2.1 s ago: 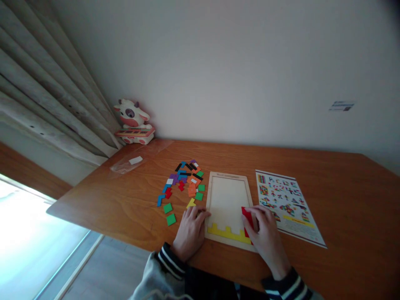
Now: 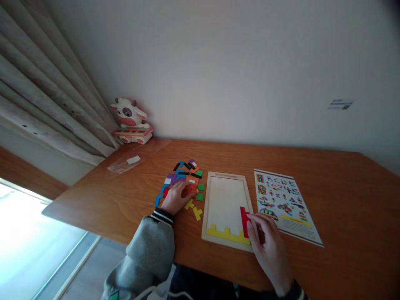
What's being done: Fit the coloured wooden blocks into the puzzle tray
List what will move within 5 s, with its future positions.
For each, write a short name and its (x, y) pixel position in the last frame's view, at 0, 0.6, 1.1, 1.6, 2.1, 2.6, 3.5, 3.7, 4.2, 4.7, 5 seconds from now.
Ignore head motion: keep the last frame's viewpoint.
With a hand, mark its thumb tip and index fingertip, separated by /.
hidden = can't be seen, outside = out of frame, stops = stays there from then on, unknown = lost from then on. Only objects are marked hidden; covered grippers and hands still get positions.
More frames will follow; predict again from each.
orange L-shaped block: (190, 191) (217, 216) (214, 218) (214, 222) stops
orange L-shaped block: hidden (193, 193) (193, 193) (193, 193) (193, 193) (190, 192) (229, 221) (228, 218) (228, 226) stops
left hand: (194, 193)/(192, 185) (218, 223)/(215, 213) (209, 220)/(213, 216) (210, 220)/(212, 220) (195, 199)/(196, 189) (194, 195)/(191, 187) (222, 223)/(225, 222) (222, 220)/(227, 219) (225, 226)/(230, 225) (219, 225)/(225, 224) (190, 212)/(195, 207)
right hand: (250, 226)/(249, 217) (221, 226)/(220, 220) (218, 230)/(215, 221) (221, 241)/(218, 223) (232, 236)/(234, 222) (250, 234)/(253, 223) (236, 235)/(236, 225) (233, 233)/(233, 221) (234, 233)/(237, 219) (254, 233)/(253, 222) (254, 233)/(255, 223)

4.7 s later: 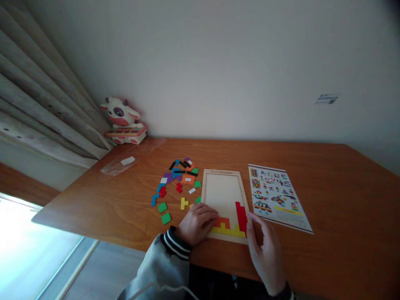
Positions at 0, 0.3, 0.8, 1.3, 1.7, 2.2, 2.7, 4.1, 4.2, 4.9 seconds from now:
red zigzag block: (179, 188) (179, 188) (179, 188) (179, 189) (203, 200) (236, 218) (236, 220) (233, 225) stops
left hand: (215, 220)/(221, 219) (187, 210)/(191, 205) (174, 204)/(177, 194) (181, 192)/(181, 186) (203, 207)/(202, 200) (236, 232)/(235, 225) (235, 236)/(236, 227) (172, 199)/(173, 192) (181, 204)/(183, 195) (193, 217)/(192, 209)

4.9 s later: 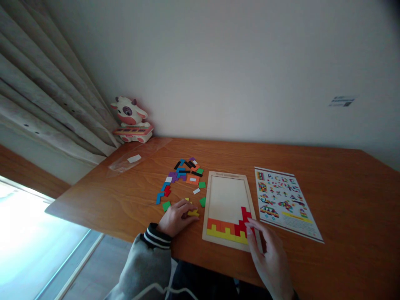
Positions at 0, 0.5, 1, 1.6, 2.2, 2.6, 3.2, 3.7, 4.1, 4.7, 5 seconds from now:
yellow T-shaped block: (194, 213) (211, 214) stops
yellow T-shaped block: (187, 203) (187, 203) (187, 203) (187, 203) (187, 203) (187, 207) (217, 227) (226, 214) (222, 218) (225, 220) (225, 220)
red zigzag block: (168, 191) (168, 191) (168, 191) (168, 191) (175, 191) (176, 197) stops
left hand: (198, 217)/(197, 209) (216, 212)/(214, 208) (221, 232)/(222, 222) (206, 223)/(209, 215) (180, 202)/(182, 196) (188, 211)/(190, 202) (211, 229)/(215, 230) (213, 224)/(220, 219) (212, 225)/(221, 222) (216, 233)/(229, 227) (215, 232)/(226, 227)
right hand: (249, 233)/(249, 223) (248, 233)/(248, 223) (248, 233)/(248, 223) (248, 233)/(248, 224) (248, 234)/(248, 224) (248, 233)/(248, 224) (228, 241)/(225, 228) (230, 215)/(227, 210) (227, 215)/(224, 215) (243, 231)/(243, 220) (246, 230)/(245, 220)

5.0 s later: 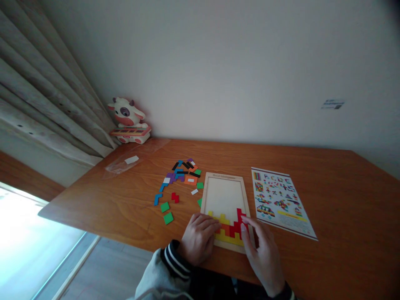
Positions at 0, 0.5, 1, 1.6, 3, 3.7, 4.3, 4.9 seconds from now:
orange L-shaped block: (190, 180) (190, 180) (190, 180) (191, 184) (212, 206) (211, 210) stops
left hand: (213, 232)/(224, 227) (174, 206)/(175, 197) (188, 188)/(193, 182) (189, 187)/(191, 183) (212, 205)/(213, 203) (213, 218)/(213, 211) (197, 193)/(200, 184) (197, 188)/(196, 181)

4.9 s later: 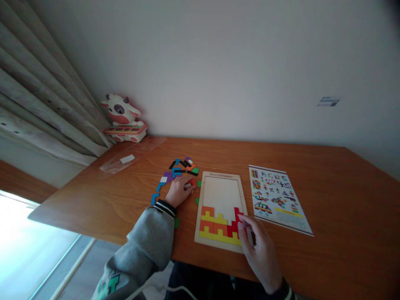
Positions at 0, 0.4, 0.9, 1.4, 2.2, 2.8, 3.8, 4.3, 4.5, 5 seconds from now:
orange L-shaped block: (191, 182) (205, 198) (211, 196) (215, 197) (221, 208) (222, 209) (223, 214) stops
left hand: (194, 186)/(194, 180) (205, 202)/(208, 192) (207, 201)/(216, 194) (208, 207)/(217, 199) (212, 216)/(222, 213) (215, 218)/(225, 215) (217, 223)/(226, 218) (218, 224)/(223, 222) (209, 210)/(213, 208) (170, 204)/(173, 195)

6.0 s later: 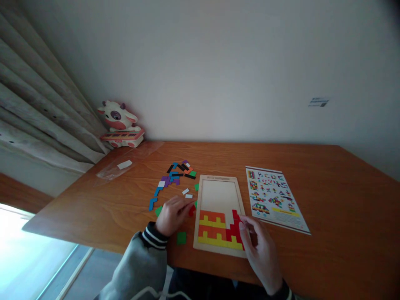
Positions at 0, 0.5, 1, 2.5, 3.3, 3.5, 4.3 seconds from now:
red zigzag block: (191, 211) (228, 225) (231, 227) (231, 220) stops
green square block: (181, 238) hidden hidden hidden hidden hidden (178, 225)
left hand: (192, 205)/(195, 201) (224, 217)/(227, 216) (229, 235)/(231, 222) (226, 231)/(233, 226) (229, 234)/(234, 230) (222, 229)/(227, 221) (181, 228)/(183, 219)
right hand: (241, 227)/(239, 218) (231, 237)/(230, 231) (240, 232)/(237, 224) (240, 218)/(234, 211) (242, 229)/(236, 213) (245, 231)/(240, 213) (241, 239)/(242, 220)

